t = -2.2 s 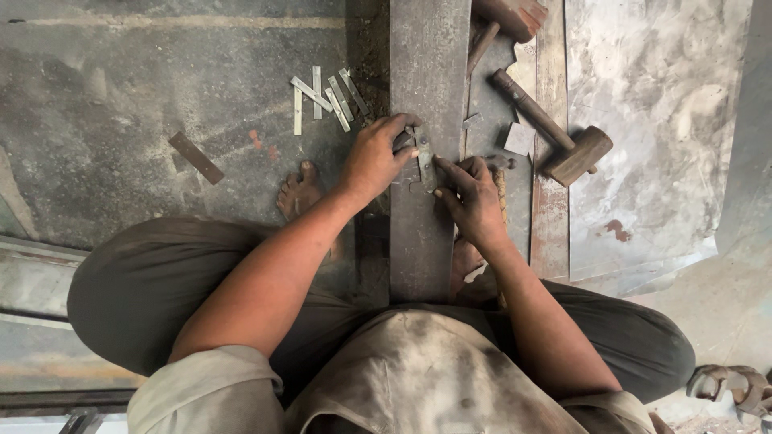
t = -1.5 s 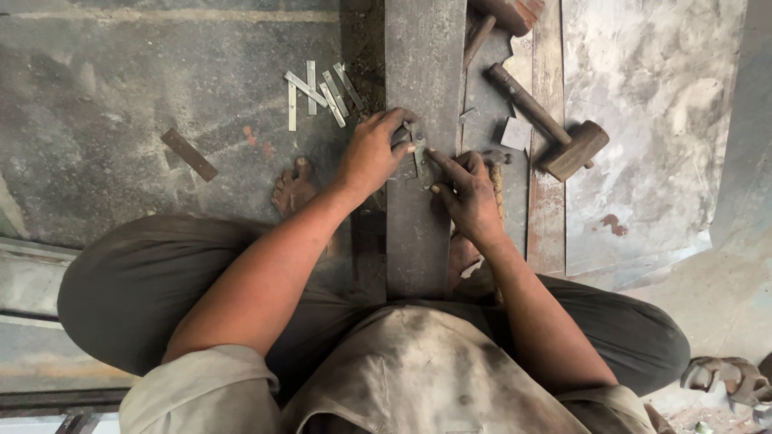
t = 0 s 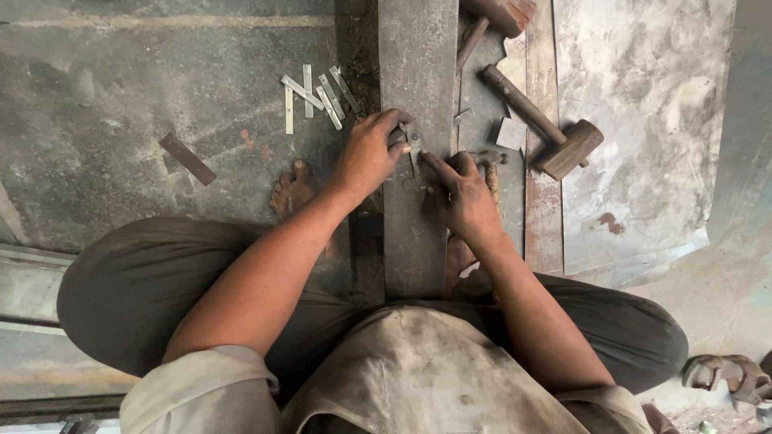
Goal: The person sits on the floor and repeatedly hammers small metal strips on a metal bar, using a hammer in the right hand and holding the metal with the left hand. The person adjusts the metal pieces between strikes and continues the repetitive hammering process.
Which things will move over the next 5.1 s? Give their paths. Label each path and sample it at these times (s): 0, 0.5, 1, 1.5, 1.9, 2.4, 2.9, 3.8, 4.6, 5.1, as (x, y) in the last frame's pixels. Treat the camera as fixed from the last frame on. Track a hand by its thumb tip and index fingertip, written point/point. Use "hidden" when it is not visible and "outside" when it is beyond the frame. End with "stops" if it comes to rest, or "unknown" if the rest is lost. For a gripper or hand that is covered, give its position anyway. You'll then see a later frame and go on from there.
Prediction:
small metal strip: (415, 154) (414, 155) (412, 146) (414, 137) (413, 141) (414, 156) (415, 173) (415, 176) (422, 172) (422, 172)
steel punch: hidden hidden hidden hidden hidden (381, 127) (406, 139) (399, 135) (409, 144) (414, 139)
left hand: (409, 147)/(408, 120) (408, 148)/(407, 117) (423, 129)/(421, 99) (424, 136)/(426, 98) (398, 119)/(389, 101) (397, 132)/(391, 121) (420, 150)/(412, 133) (414, 145)/(406, 135) (422, 155)/(411, 129) (428, 148)/(417, 129)
right hand: (432, 191)/(426, 153) (432, 192)/(424, 152) (435, 168)/(428, 138) (426, 143)/(423, 107) (424, 149)/(424, 120) (423, 157)/(426, 124) (426, 176)/(421, 137) (429, 188)/(425, 145) (445, 168)/(458, 132) (465, 188)/(479, 177)

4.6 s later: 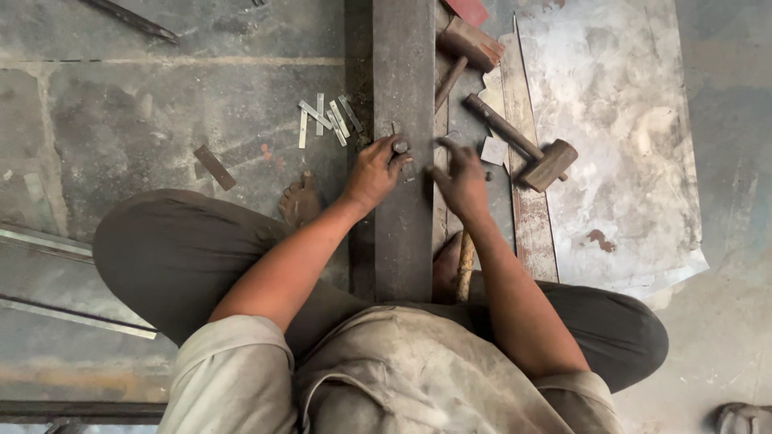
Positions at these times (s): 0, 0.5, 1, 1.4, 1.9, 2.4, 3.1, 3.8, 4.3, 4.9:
ball-peen hammer: (467, 247) (473, 208) (457, 195) (476, 189) (451, 200) (484, 176) (481, 177) (582, 248) (574, 256) (486, 170)
steel punch: (399, 147) (403, 142) (404, 149) (380, 133) (355, 130) (369, 117) (391, 137) (405, 147) (407, 141) (394, 132)
left hand: (410, 156)/(401, 135) (415, 150)/(406, 134) (417, 156)/(409, 138) (406, 133)/(369, 113) (381, 152)/(367, 137) (360, 99)/(368, 111) (403, 145)/(398, 137) (410, 156)/(405, 135) (414, 153)/(405, 136) (407, 141)/(401, 131)
right hand: (431, 170)/(442, 140) (455, 200)/(469, 193) (470, 206)/(465, 160) (464, 210)/(482, 173) (413, 212)/(424, 212) (448, 190)/(457, 209) (445, 194)/(453, 205) (517, 232)/(554, 226) (503, 224)/(512, 232) (464, 205)/(480, 194)

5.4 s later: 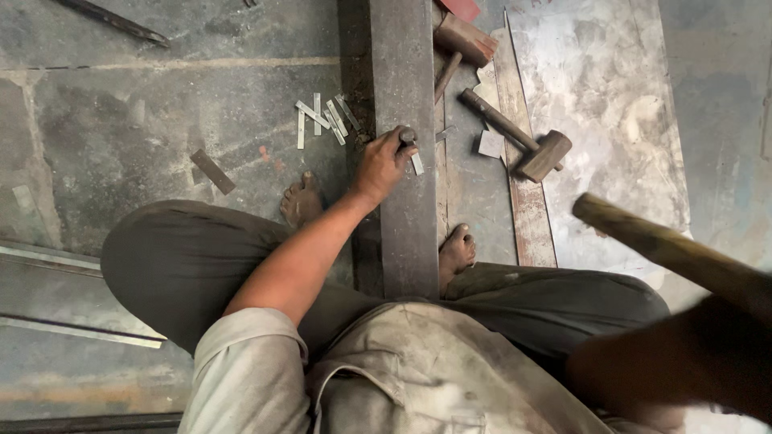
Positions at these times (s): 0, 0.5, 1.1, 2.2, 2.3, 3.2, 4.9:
ball-peen hammer: (688, 257) (474, 180) (465, 179) (454, 207) stops
steel punch: (407, 137) (413, 140) (370, 120) (411, 238) (411, 238) (411, 238) hidden
left hand: (417, 147)/(412, 131) (422, 151)/(417, 133) (409, 136)/(357, 125) (410, 169)/(414, 157) (383, 166)/(409, 152) (446, 231)/(449, 213) (307, 193)/(294, 202)
right hand: (714, 312)/outside (489, 204)/(496, 187) (474, 196)/(481, 184) outside outside (486, 264)/(478, 269) unknown

